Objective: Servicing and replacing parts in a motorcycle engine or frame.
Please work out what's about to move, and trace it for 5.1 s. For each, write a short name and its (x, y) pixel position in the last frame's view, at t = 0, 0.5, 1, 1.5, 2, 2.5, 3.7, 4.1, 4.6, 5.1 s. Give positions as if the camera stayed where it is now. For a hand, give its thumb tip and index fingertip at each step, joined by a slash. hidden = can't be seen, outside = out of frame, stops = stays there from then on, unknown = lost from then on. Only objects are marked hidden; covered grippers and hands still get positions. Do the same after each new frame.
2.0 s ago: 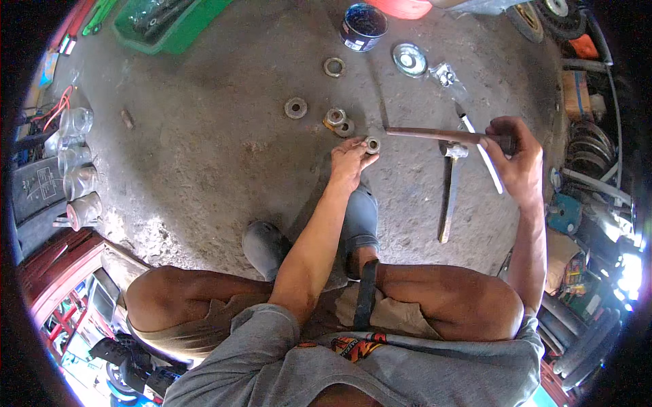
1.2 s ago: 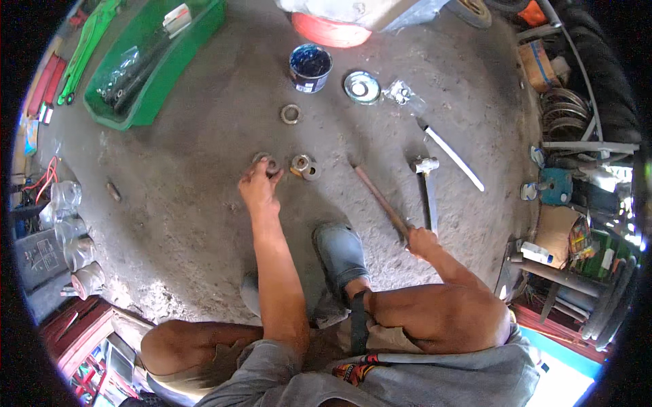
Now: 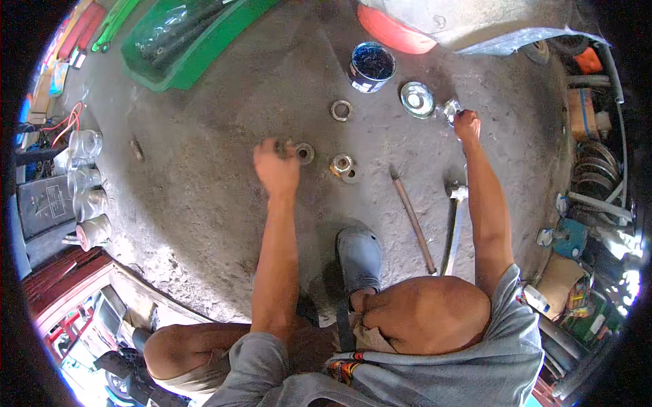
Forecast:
steel-headed hammer: (455, 222) (455, 222) (455, 222) (455, 222) (455, 222) (455, 222) (451, 277) hidden hidden hidden
small metal bushing: (285, 149) (262, 163) (262, 163) (262, 163) (262, 163) (262, 163) (262, 163) (262, 163) (262, 163) hidden
round tin lid: (417, 99) (417, 99) (411, 96) (409, 99) (398, 85) (401, 86) (401, 86) (401, 86) (401, 86) hidden
shiny steel bearing race: hidden hidden hidden (450, 127) (413, 107) (378, 157) (293, 226) hidden hidden hidden
worn metal bearing ring: (342, 163) (339, 162) (336, 162) (304, 141) (353, 149) (364, 165) hidden hidden hidden hidden
left hand: (287, 145)/(275, 138) (367, 149)/(360, 136) (342, 159)/(332, 149) (313, 138)/(302, 133) (362, 150)/(353, 141) (369, 152)/(371, 154) (306, 215)/(293, 215) unknown
right hand: (455, 115)/(459, 117) (454, 122)/(456, 118) (402, 105)/(413, 94) (445, 133)/(449, 125) (405, 111)/(419, 100) (368, 171)/(380, 133) (465, 279)/(476, 256) (515, 388)/(532, 360) (561, 350)/(565, 336) unknown

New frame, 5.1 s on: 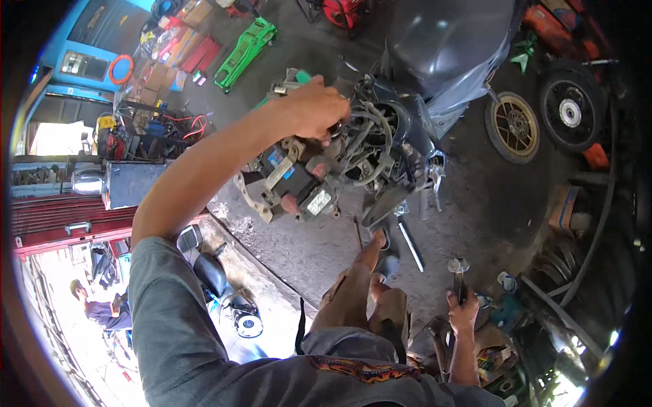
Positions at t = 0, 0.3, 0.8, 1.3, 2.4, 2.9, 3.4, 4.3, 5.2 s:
steel-headed hammer: (459, 287) (460, 218) (397, 129) (361, 125) (363, 117) (360, 127) (367, 117) (362, 113) (380, 117)
left hand: (324, 142)/(338, 121) (321, 148)/(329, 130) (320, 133)/(322, 133) (327, 127)/(324, 128) (328, 129)/(327, 131) (326, 131)/(322, 131) (348, 142)/(333, 149) (349, 144)/(330, 153) (311, 106)/(298, 80)
right hand: (449, 294)/(455, 294) (457, 243)/(459, 238) (406, 170)/(404, 164) (373, 164)/(378, 156) (378, 163)/(393, 161) (376, 164)/(385, 164) (388, 145)/(384, 140) (373, 127)/(368, 117) (399, 138)/(396, 132)

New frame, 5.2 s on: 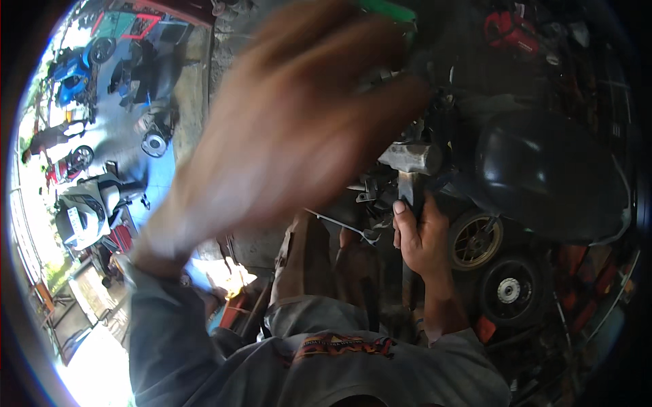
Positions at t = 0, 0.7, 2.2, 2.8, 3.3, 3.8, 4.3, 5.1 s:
steel-headed hammer: (410, 183) (377, 181) (405, 205) (417, 215) (376, 189) (375, 192) (404, 204) (414, 213)
left hand: (375, 115)/(406, 85) (357, 127)/(383, 122) (365, 117)/(382, 112) (358, 120)/(381, 111) (352, 117)/(379, 107) (352, 115)/(381, 109) (355, 118)/(385, 111) (384, 109)/(395, 88)
right hand: (398, 205)/(403, 189) (355, 198)/(367, 191) (367, 203)/(363, 213) (369, 207)/(371, 212) (356, 210)/(363, 202) (352, 209)/(359, 211) (380, 211)/(380, 208) (369, 205)/(367, 214)

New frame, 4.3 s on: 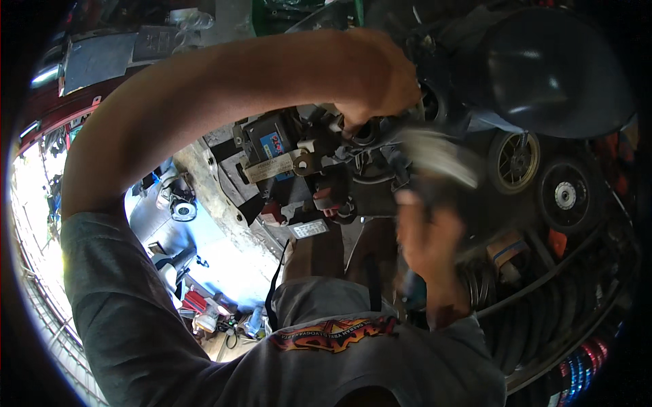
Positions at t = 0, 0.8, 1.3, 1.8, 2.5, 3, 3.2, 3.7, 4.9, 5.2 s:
steel-headed hammer: (433, 183) (446, 187) (411, 167) (404, 176) (411, 170) (443, 186) (423, 162) (402, 178) (479, 187) (464, 176)
left hand: (351, 120)/(374, 97) (372, 98)/(372, 72) (373, 78)/(358, 66) (374, 76)/(358, 63) (369, 74)/(351, 64) (374, 73)/(356, 59) (362, 75)/(346, 60) (380, 78)/(356, 63) (373, 75)/(352, 62) (372, 74)/(350, 65)
right hand: (413, 201)/(413, 195) (401, 200)/(403, 206) (403, 194)/(404, 195) (403, 202)/(410, 198) (403, 192)/(407, 203) (419, 203)/(415, 201) (410, 196)/(406, 201) (402, 204)/(413, 202) (427, 201)/(414, 199) (436, 199)/(425, 205)

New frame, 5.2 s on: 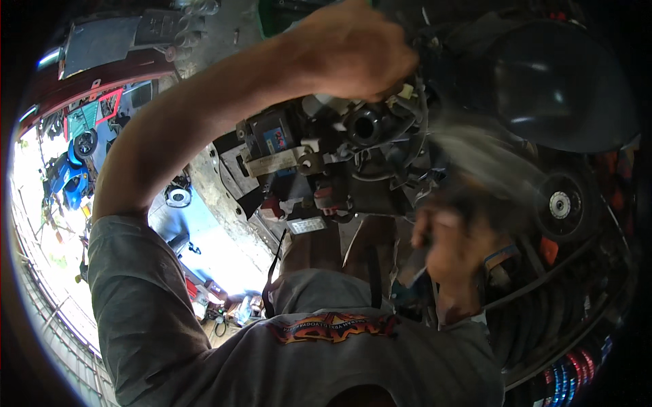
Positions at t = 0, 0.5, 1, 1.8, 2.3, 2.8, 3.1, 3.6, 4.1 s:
steel-headed hammer: (469, 188) (404, 187) (486, 203) (399, 176) (478, 210) (404, 173) (408, 175) (473, 186) (402, 183)
left hand: (385, 75)/(362, 63) (391, 78)/(372, 64) (379, 64)/(365, 65) (373, 63)/(359, 64) (383, 62)/(366, 63) (370, 65)/(355, 67) (374, 68)/(356, 71) (390, 68)/(379, 51) (373, 71)/(359, 67)
right hand: (439, 209)/(427, 212) (390, 205)/(400, 198) (420, 197)/(419, 206) (388, 201)/(396, 193) (419, 209)/(415, 200) (390, 199)/(395, 199) (391, 197)/(402, 199) (427, 195)/(422, 202) (386, 202)/(395, 206)

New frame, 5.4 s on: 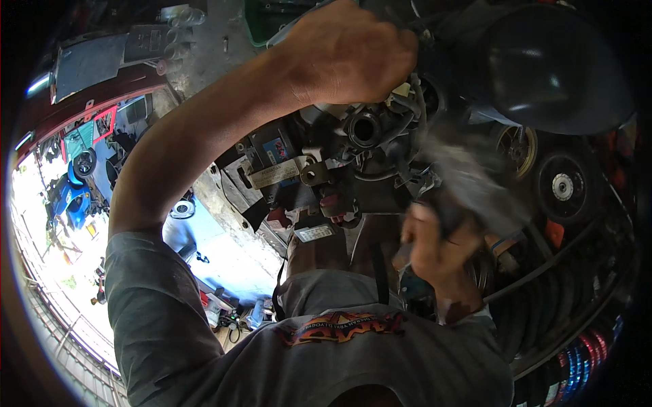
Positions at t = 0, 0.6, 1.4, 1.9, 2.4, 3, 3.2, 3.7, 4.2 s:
steel-headed hammer: (461, 198) (420, 175) (463, 178) (399, 167) (413, 174) (404, 249) (389, 222) (398, 167) (344, 179)
worn metal bearing ring: hidden hidden hidden hidden hidden (207, 243) (305, 207) (352, 188) (305, 220)
left hand: (387, 67)/(378, 50) (382, 65)/(369, 53) (388, 59)/(384, 45) (368, 61)/(364, 49) (392, 67)/(388, 45) (200, 236)/(205, 227) (309, 204)/(307, 204) (357, 188)/(354, 188) (308, 216)/(310, 216)
right hand: (396, 202)/(409, 190) (390, 200)/(398, 200) (415, 189)/(419, 197) (385, 198)/(396, 189) (398, 191)/(404, 199) (406, 262)/(410, 250) (390, 230)/(395, 232) (391, 163)/(394, 167) (340, 180)/(343, 181)

